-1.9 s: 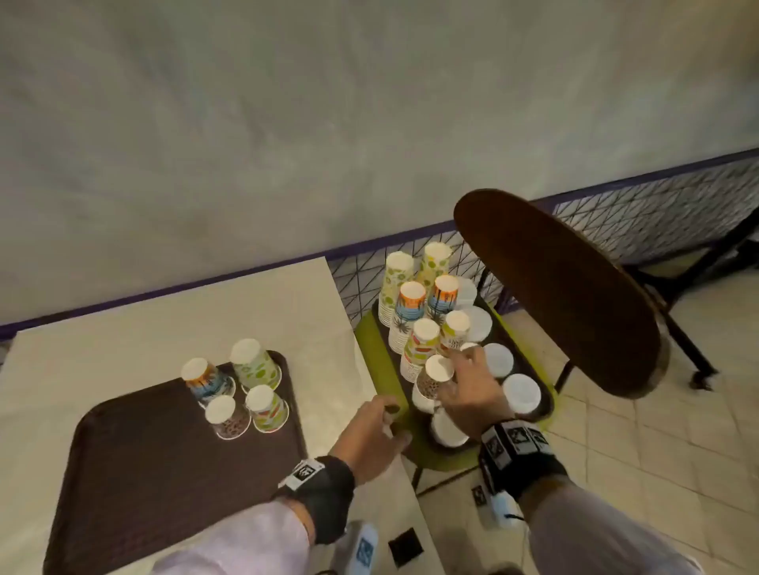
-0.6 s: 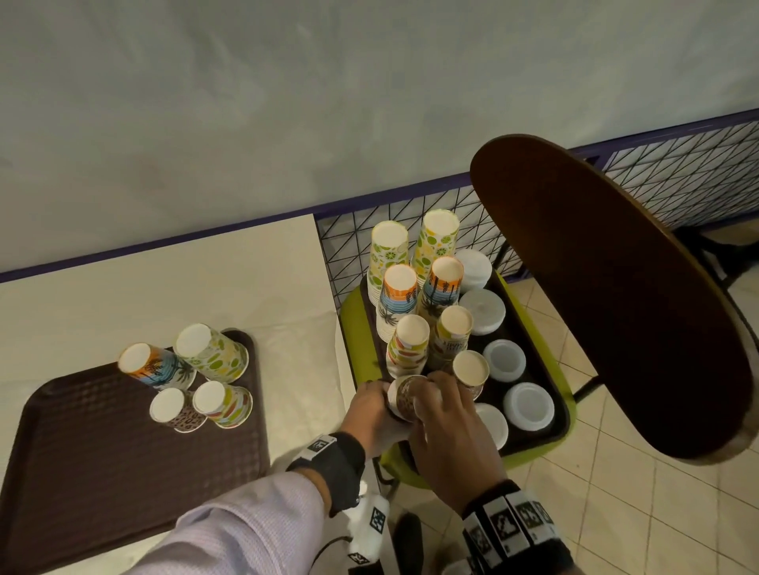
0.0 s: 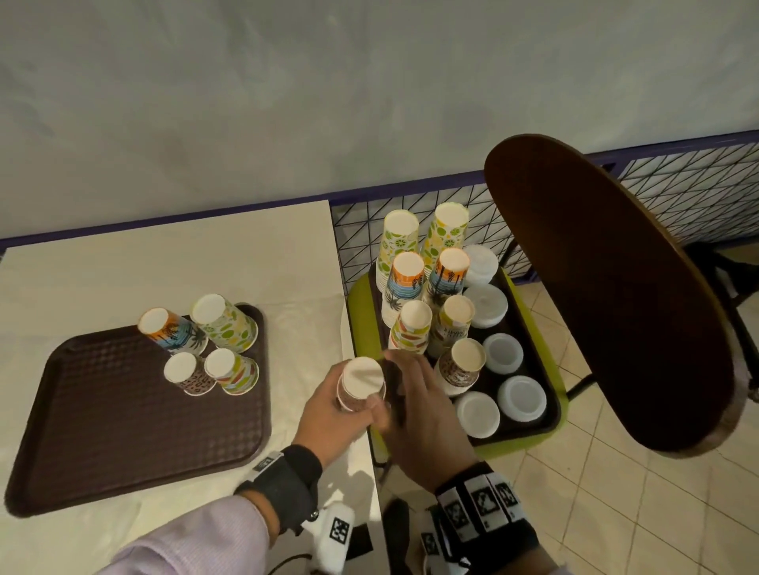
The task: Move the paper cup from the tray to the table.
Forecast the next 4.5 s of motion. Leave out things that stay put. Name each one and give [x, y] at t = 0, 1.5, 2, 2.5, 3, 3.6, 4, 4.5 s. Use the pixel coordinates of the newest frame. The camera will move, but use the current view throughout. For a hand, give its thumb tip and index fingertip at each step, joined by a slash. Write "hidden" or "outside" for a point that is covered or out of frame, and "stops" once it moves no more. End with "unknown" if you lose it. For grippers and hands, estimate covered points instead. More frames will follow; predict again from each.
leopard-print paper cup stack: [359, 384] [317, 335] [292, 313] [287, 314] stops
leopard-print paper cup stack: [460, 366] [467, 373] [416, 389] [401, 383] [358, 355] [309, 342] stops
colorful striped paper cup stack: [409, 328] [409, 328] [409, 328] [409, 328] [409, 328] [406, 332] [406, 336] [408, 346]
left hand: [382, 412]/[369, 372] [342, 352]/[313, 335] [320, 322]/[279, 317] [315, 331]/[281, 319] [368, 417]/[351, 349] [336, 358]/[310, 333] [331, 357]/[301, 335] [341, 390]/[295, 383]
right hand: [375, 398]/[384, 358] [441, 388]/[474, 349] [385, 418]/[410, 369] [374, 413]/[399, 359] [332, 380]/[363, 334] [394, 330]/[400, 305] [407, 349]/[402, 313] [420, 363]/[412, 331]

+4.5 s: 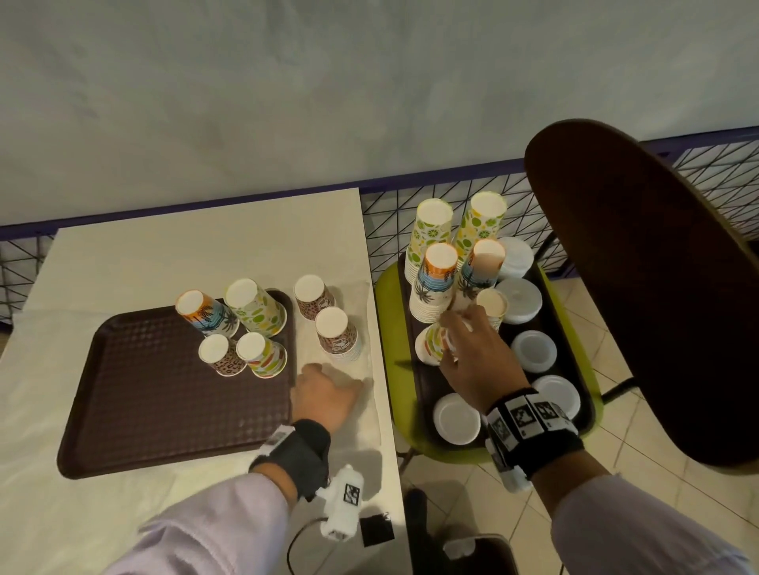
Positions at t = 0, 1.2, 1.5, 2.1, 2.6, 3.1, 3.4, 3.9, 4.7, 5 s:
colorful striped paper cup stack: [436, 338] [416, 343] [406, 342] [371, 360] [313, 378] [319, 367] [313, 370] stops
colorful striped paper cup stack: [490, 307] [490, 307] [484, 318] [474, 319] [472, 335] [416, 386] [398, 386] [357, 395] [308, 443] [312, 445]
left hand: [367, 378]/[322, 369] [441, 365]/[419, 330] [434, 367]/[418, 339] [401, 384]/[381, 360] [343, 398]/[307, 367] [345, 386]/[311, 362] [342, 390]/[303, 362] [361, 458]/[334, 394] [345, 460]/[327, 431] [342, 468]/[300, 444]
right hand: [449, 356]/[442, 323] [503, 320]/[533, 293] [468, 330]/[497, 305] [455, 337]/[484, 308] [451, 354]/[485, 318] [400, 410]/[424, 363] [380, 414]/[402, 364] [336, 434]/[355, 381] [397, 390]/[389, 371] [408, 368]/[403, 350]

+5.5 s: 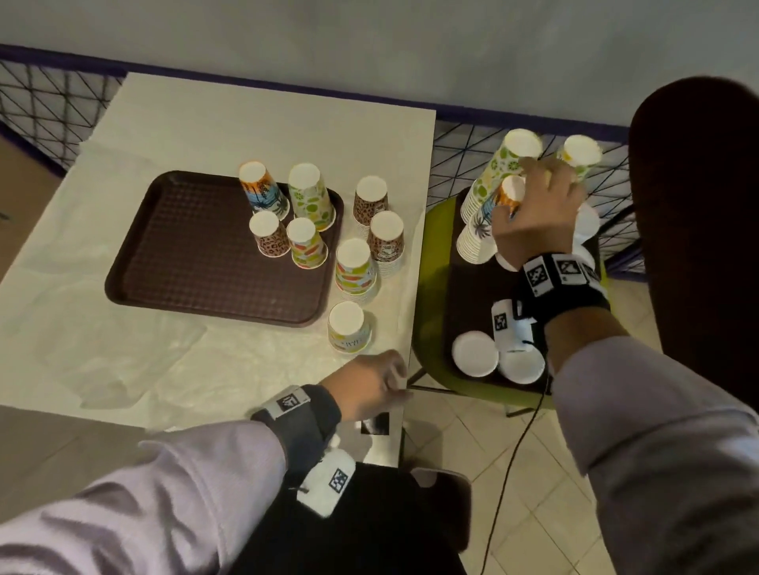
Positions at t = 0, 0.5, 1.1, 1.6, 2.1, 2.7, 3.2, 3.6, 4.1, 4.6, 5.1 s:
beach-print paper cup stack: [489, 222] [485, 250] [499, 283] [513, 264] [485, 247] [440, 233] [433, 229] [445, 223] [376, 251] [234, 313] [267, 336]
beach-print paper cup stack: [547, 220] [547, 220] [547, 220] [547, 220] [547, 220] [544, 223] [509, 232] [504, 231] [576, 229] [470, 348] [401, 367]
left hand: [412, 396]/[403, 381] [457, 299]/[438, 273] [485, 314]/[456, 260] [534, 293]/[502, 245] [502, 278]/[483, 233] [467, 265]/[451, 239] [459, 255]/[437, 233] [475, 255]/[449, 225] [414, 313]/[407, 278] [265, 348]/[250, 303] [290, 365]/[265, 324]
right hand: [504, 206]/[530, 170] [494, 232]/[505, 206] [533, 281]/[548, 263] [531, 255]/[559, 228] [542, 227]/[544, 199] [520, 224]/[564, 210] [487, 249]/[525, 216] [480, 258]/[508, 219] [526, 248]/[584, 218] [426, 376]/[465, 331] [363, 393]/[402, 349]

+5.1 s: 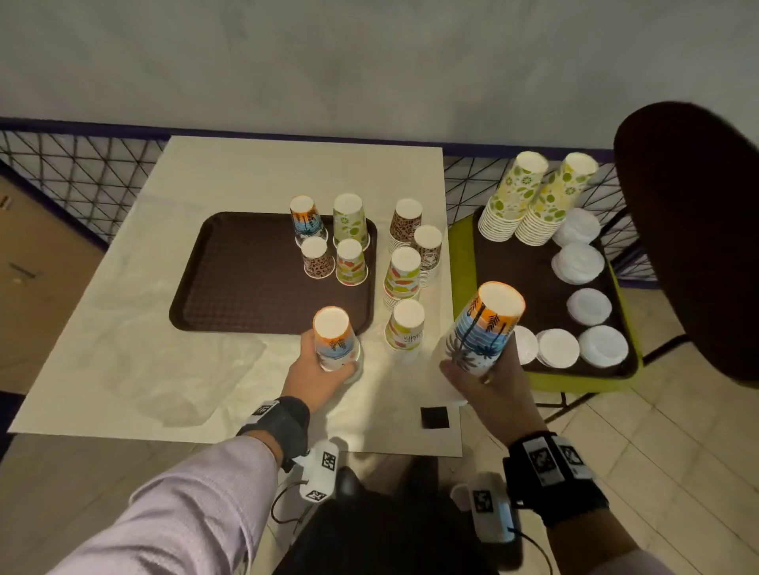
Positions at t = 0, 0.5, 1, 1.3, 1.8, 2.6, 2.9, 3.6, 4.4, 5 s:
beach-print paper cup stack: [482, 334] [447, 357] [406, 357] [402, 371] [396, 379] stops
citrus-print paper cup stack: [512, 196] [512, 196] [512, 196] [512, 196] [512, 196] [512, 196] [512, 196] [509, 211] [542, 261] [497, 230]
left hand: [357, 365]/[328, 332] [378, 432]/[356, 397] [413, 411]/[402, 361] [419, 408]/[398, 363] [411, 420]/[382, 385] [539, 349]/[523, 325] [529, 289]/[499, 267] [520, 262]/[493, 238] [573, 281]/[539, 239] [552, 236]/[515, 221]
right hand: [443, 368]/[472, 327] [412, 392]/[442, 347] [393, 396]/[412, 347] [390, 400]/[407, 353] [415, 403]/[421, 352] [584, 288]/[584, 267] [571, 204]/[591, 170] [526, 194]/[519, 168] [581, 244]/[582, 218] [578, 192]/[610, 176]

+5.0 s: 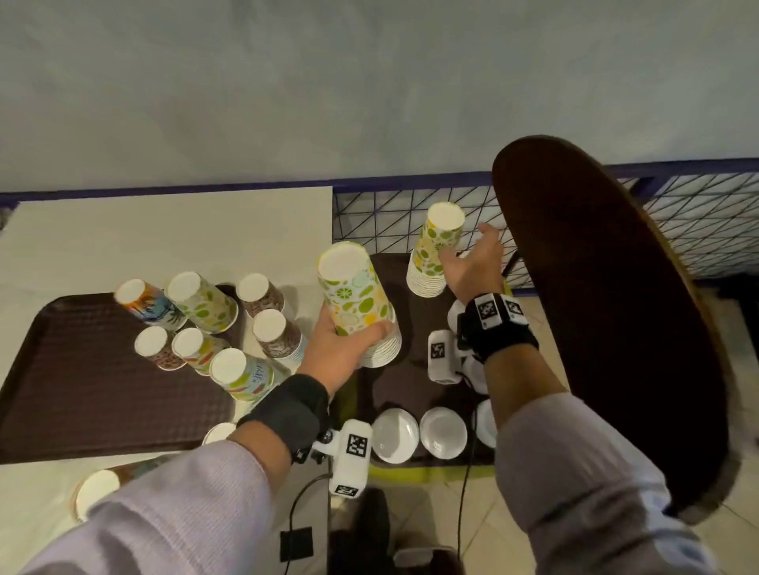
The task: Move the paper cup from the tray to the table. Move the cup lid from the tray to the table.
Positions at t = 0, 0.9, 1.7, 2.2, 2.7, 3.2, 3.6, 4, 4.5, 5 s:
citrus-print paper cup stack: [358, 302] [336, 300] [325, 273] outside outside [42, 471] [37, 482] [31, 489] [19, 497] [19, 497]
citrus-print paper cup stack: [434, 249] [401, 268] [455, 242] [388, 357] outside [38, 574] [58, 570] [58, 564] [52, 569] [52, 569]
left hand: [392, 326]/[363, 300] [373, 321]/[345, 291] [370, 304]/[348, 278] outside outside [59, 507]/[63, 460] [62, 520]/[59, 472] [57, 525]/[66, 478] outside/[7, 564] outside
right hand: [443, 251]/[480, 226] [383, 290]/[417, 258] [418, 267]/[456, 251] [304, 431]/[369, 344] outside outside/[40, 547] outside/[52, 537] outside/[62, 530] outside/[124, 550] outside

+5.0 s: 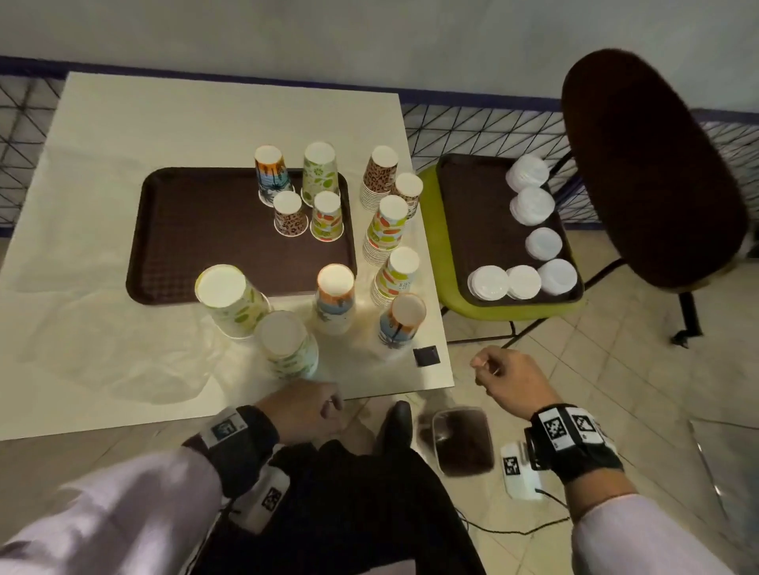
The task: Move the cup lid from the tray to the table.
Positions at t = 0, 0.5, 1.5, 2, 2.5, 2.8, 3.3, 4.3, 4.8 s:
stack of white cup lids: [487, 282] [487, 282] [482, 282] [483, 270] [500, 237] [500, 240] [488, 256] [516, 257] [503, 250]
stack of white cup lids: [523, 282] [523, 282] [523, 282] [523, 282] [523, 282] [523, 282] [523, 281] [524, 271] [590, 221]
left hand: [344, 426]/[343, 413] [499, 323]/[483, 303] [487, 290]/[475, 273] [486, 279]/[468, 262] [501, 219]/[497, 219] [507, 219]/[508, 223] [493, 230]/[478, 245] [529, 228]/[509, 242] [535, 199]/[507, 211]
right hand: [479, 371]/[474, 372] [521, 288]/[521, 274] [485, 276]/[479, 259] [484, 270]/[472, 253] [514, 216]/[499, 215] [515, 222]/[504, 233] [531, 276]/[521, 260] [517, 274]/[517, 253] [612, 188]/[572, 195]

